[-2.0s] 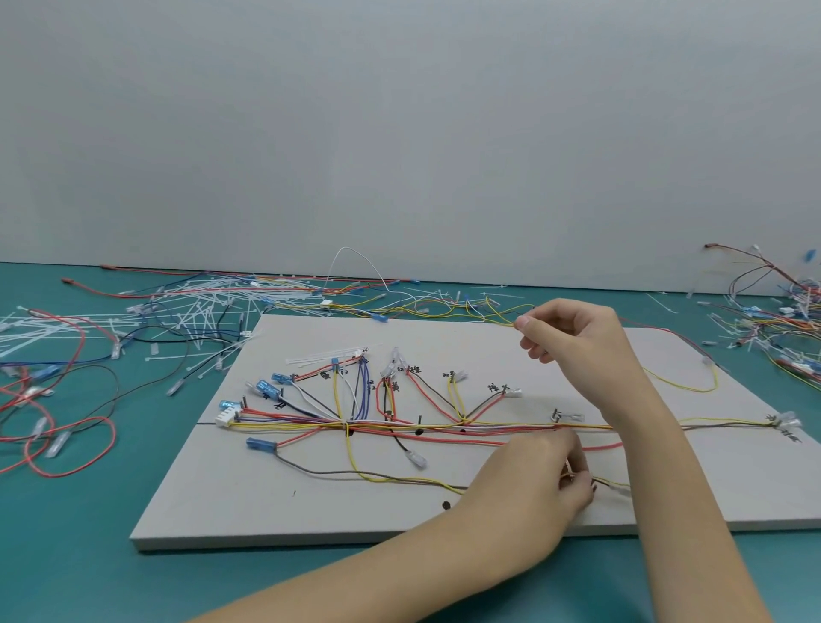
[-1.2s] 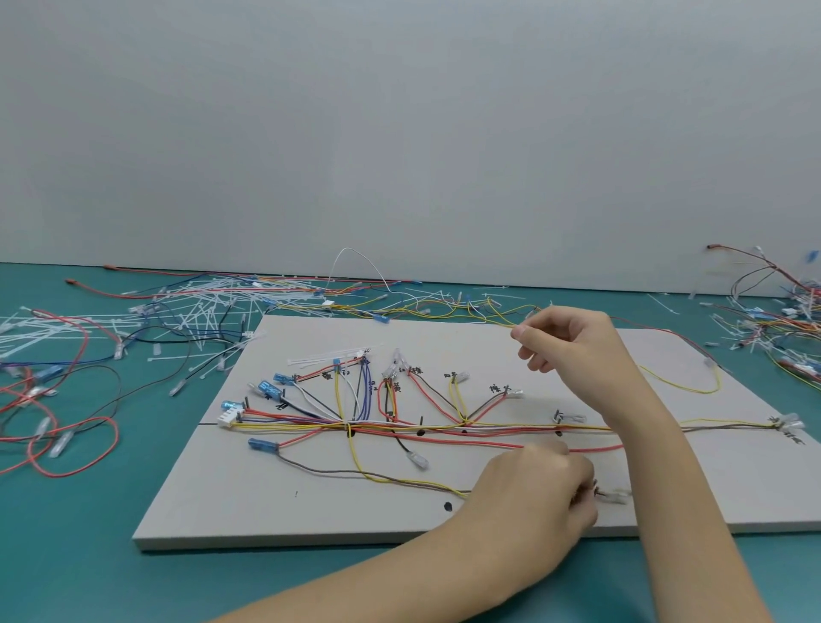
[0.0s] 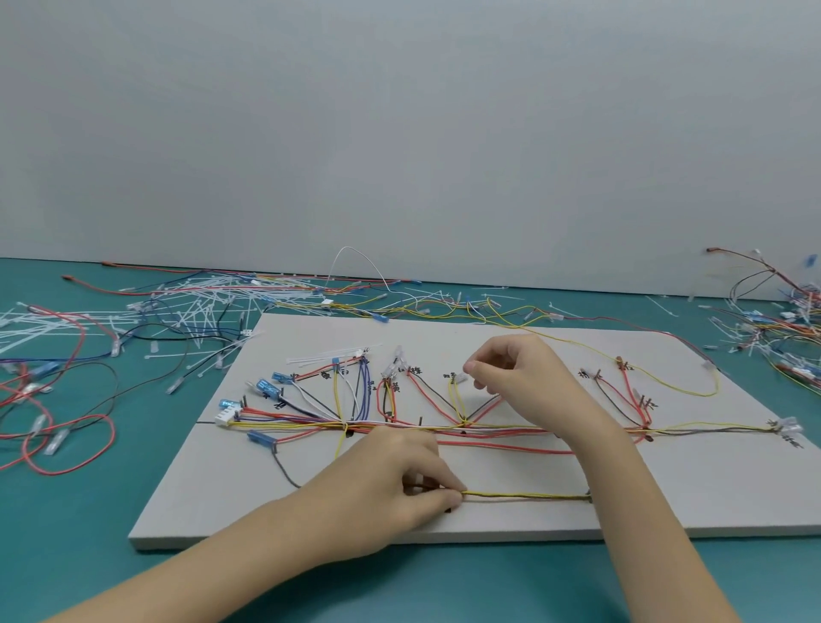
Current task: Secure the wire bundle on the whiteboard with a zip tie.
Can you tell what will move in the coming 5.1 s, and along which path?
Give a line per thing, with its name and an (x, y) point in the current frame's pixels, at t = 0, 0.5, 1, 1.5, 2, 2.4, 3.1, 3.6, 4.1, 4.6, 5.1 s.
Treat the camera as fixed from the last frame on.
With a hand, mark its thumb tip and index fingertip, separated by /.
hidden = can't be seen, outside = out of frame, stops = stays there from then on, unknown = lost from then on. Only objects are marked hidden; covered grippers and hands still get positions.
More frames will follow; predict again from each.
white zip tie: hidden hidden (342, 355) (365, 305) (396, 305) (408, 347) (435, 442) (419, 430) (415, 428) (442, 432) (443, 500)
yellow and black wire pair: (455, 492) (455, 492) (456, 493) (455, 492) (447, 486) (446, 487) (444, 489) (445, 479) (444, 479) (446, 479) (451, 485)
left hand: (464, 489)/(474, 489) (459, 491)/(468, 492) (460, 493)/(468, 493) (458, 493)/(465, 493) (445, 487)/(448, 489) (443, 487)/(446, 490) (438, 488)/(442, 495) (436, 477)/(438, 490) (437, 473)/(437, 485) (442, 475)/(443, 482) (439, 480)/(463, 488)
right hand: (468, 363)/(465, 374) (400, 338)/(379, 331) (380, 337)/(379, 338) (391, 323)/(391, 329) (413, 333)/(411, 325) (447, 367)/(440, 358) (454, 426)/(437, 419) (412, 403)/(396, 386) (406, 400)/(403, 407) (438, 389)/(438, 395) (432, 435)/(431, 438)

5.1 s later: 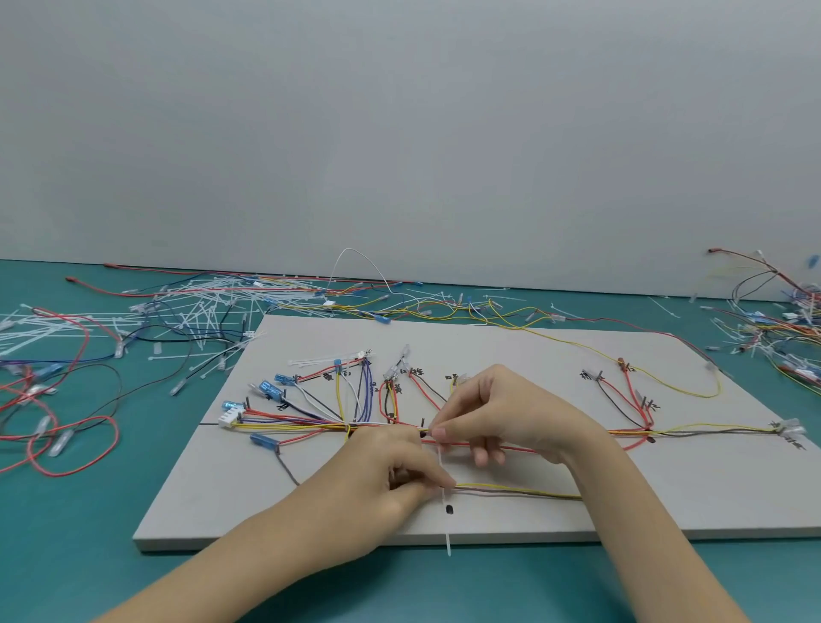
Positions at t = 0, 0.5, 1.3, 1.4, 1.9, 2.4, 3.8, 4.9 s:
white zip tie: (445, 501) (450, 507) (447, 475) (446, 476) (449, 482) (448, 481) (449, 484) (454, 487)
yellow and black wire pair: (453, 487) (456, 493) (456, 501) (455, 502) (458, 508) (457, 508) (457, 508) (451, 499)
left hand: (441, 481)/(465, 489) (461, 553)/(460, 509) (466, 482)/(456, 497) (465, 485)/(454, 499) (469, 495)/(452, 506) (473, 494)/(460, 501) (476, 485)/(460, 500) (441, 490)/(445, 469)
right hand: (434, 437)/(433, 439) (437, 443)/(436, 449) (437, 448)/(437, 457) (440, 446)/(440, 455) (442, 452)/(442, 456) (443, 455)/(441, 456) (441, 463)/(442, 463) (445, 460)/(449, 464)

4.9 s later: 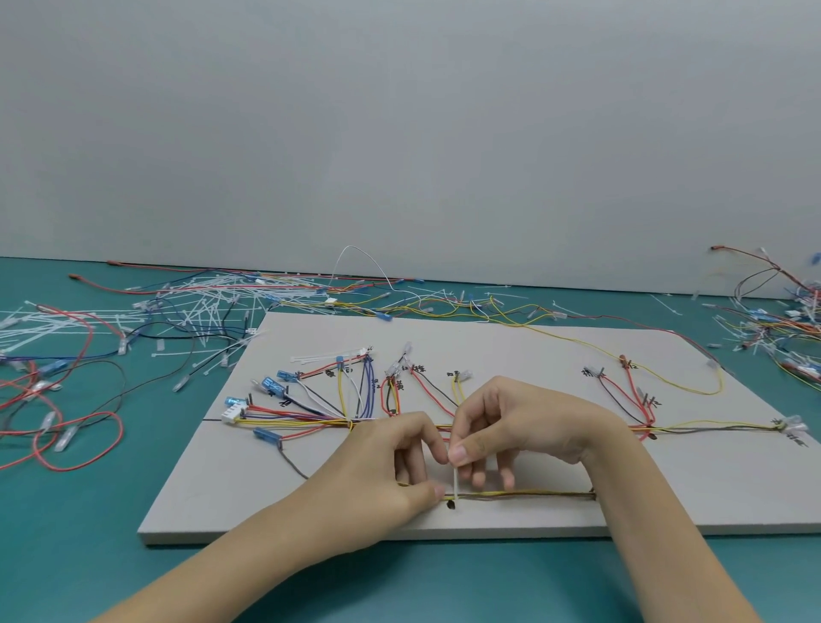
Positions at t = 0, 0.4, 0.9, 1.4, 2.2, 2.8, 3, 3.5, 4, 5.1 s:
white zip tie: (455, 483) (457, 490) (464, 497) (461, 496) (459, 495) (453, 485) (455, 453) (454, 465) (457, 455) (450, 456)
left hand: (443, 485)/(447, 465) (440, 479)/(457, 486) (472, 473)/(455, 474) (469, 476)/(457, 479) (468, 476)/(455, 476) (462, 481)/(457, 477) (468, 487)/(454, 486) (471, 493)/(460, 491) (469, 501)/(456, 497) (307, 351)/(309, 353)
right hand: (447, 456)/(451, 460) (446, 468)/(451, 470) (448, 460)/(450, 469) (447, 458)/(453, 463) (445, 456)/(454, 462) (440, 444)/(449, 452) (447, 411)/(458, 422) (434, 436)/(458, 446) (439, 416)/(462, 425) (453, 362)/(456, 398)

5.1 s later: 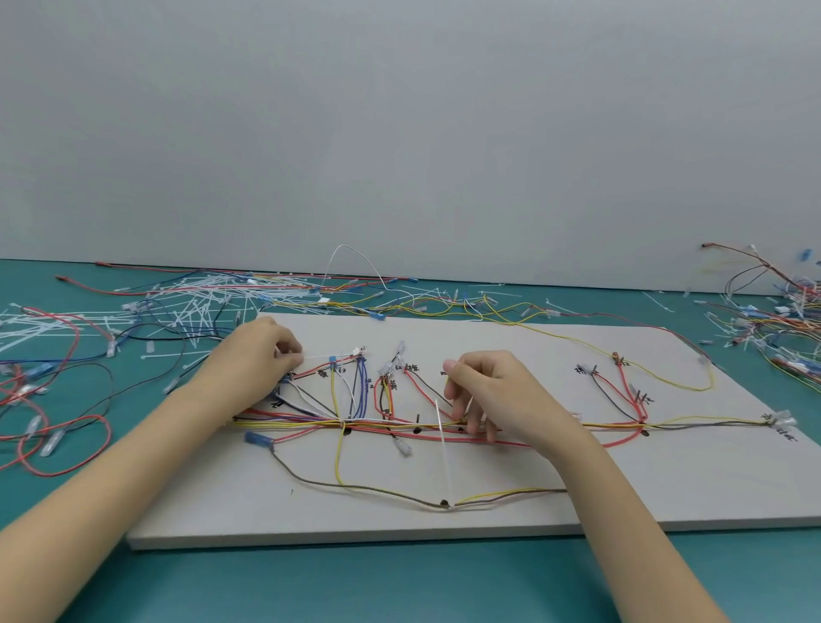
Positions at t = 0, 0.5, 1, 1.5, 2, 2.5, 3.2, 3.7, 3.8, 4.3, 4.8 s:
white zip tie: (321, 358) (317, 351) (398, 300) (409, 354) (433, 327) (397, 375) (401, 367) (410, 356) (421, 361) (433, 403) (410, 412)
left hand: (299, 351)/(302, 353) (291, 334)/(293, 339) (355, 320)/(362, 318) (403, 364)/(409, 359) (415, 381)/(415, 359) (403, 350)/(394, 361) (390, 354)/(375, 367) (379, 350)/(374, 350) (378, 358)/(374, 324) (371, 403)/(382, 403) (371, 404)/(387, 399)
right hand: (446, 361)/(449, 397) (443, 365)/(449, 401) (431, 343)/(422, 352) (416, 352)/(411, 357) (417, 353)/(416, 363) (398, 389)/(405, 395) (415, 371)/(420, 379) (438, 353)/(432, 363) (454, 353)/(452, 362) (480, 382)/(483, 394) (444, 391)/(453, 406)

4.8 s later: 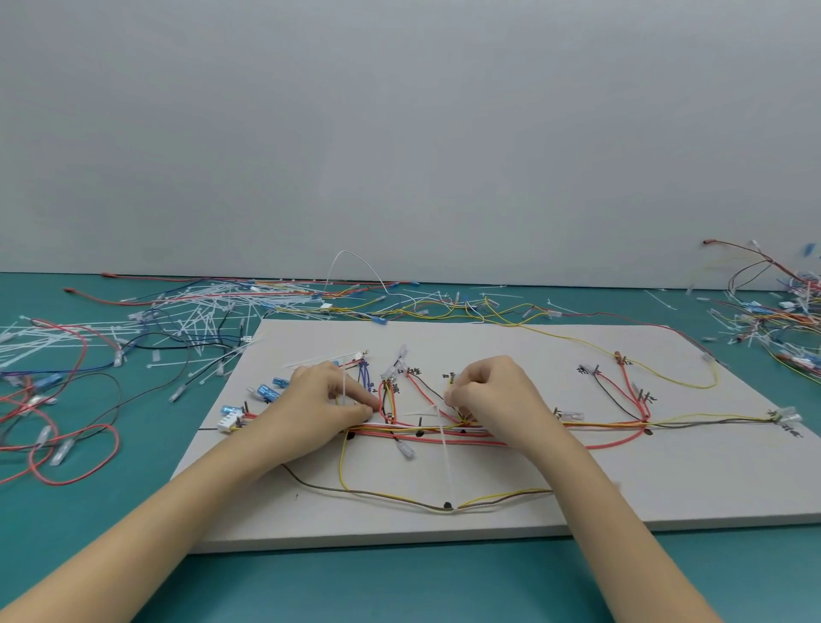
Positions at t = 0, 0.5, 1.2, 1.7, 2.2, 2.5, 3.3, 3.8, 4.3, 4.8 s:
white zip tie: (413, 415) (404, 416) (403, 416) (402, 414) (396, 412) (392, 411) (384, 404) (391, 405) (395, 401) hidden
left hand: (374, 408)/(389, 403) (378, 406)/(375, 414) (365, 407)/(368, 398) (379, 412)/(367, 414) (369, 391)/(368, 398) (379, 403)/(377, 404) (374, 392)/(397, 394) (367, 407)/(387, 394) (376, 405)/(390, 376) (374, 398)/(392, 379)
right hand: (447, 394)/(456, 408) (443, 399)/(445, 412) (442, 392)/(441, 405) (449, 388)/(454, 404) (428, 395)/(433, 405) (416, 392)/(423, 398) (397, 397)/(406, 404) (391, 385)/(402, 396) (399, 377)/(406, 387) (388, 390)/(400, 400)

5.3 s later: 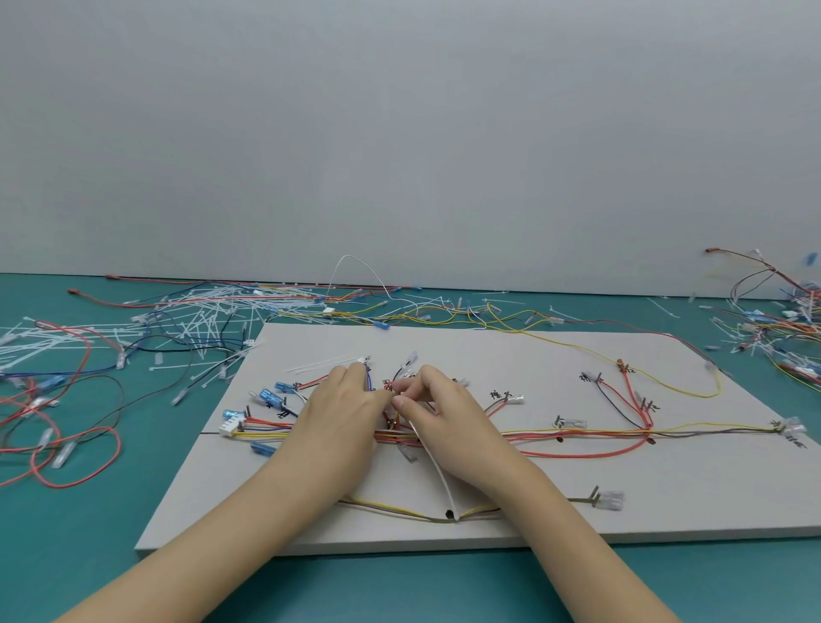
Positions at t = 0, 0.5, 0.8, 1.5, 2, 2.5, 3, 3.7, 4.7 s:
white zip tie: hidden hidden hidden (374, 400) (377, 398) (375, 392) (360, 380) stops
left hand: (356, 411)/(383, 398) (367, 412)/(389, 365) (362, 406)/(378, 379) (359, 387)/(386, 392) (366, 395)/(387, 413) (377, 392)/(397, 394) (395, 388)/(403, 381) (394, 397)/(401, 387) (394, 394)/(402, 393)
right hand: (394, 395)/(405, 406) (395, 396)/(405, 407) (391, 395)/(401, 406) (403, 386)/(412, 396) (392, 399)/(402, 406) (397, 389)/(391, 392) stops

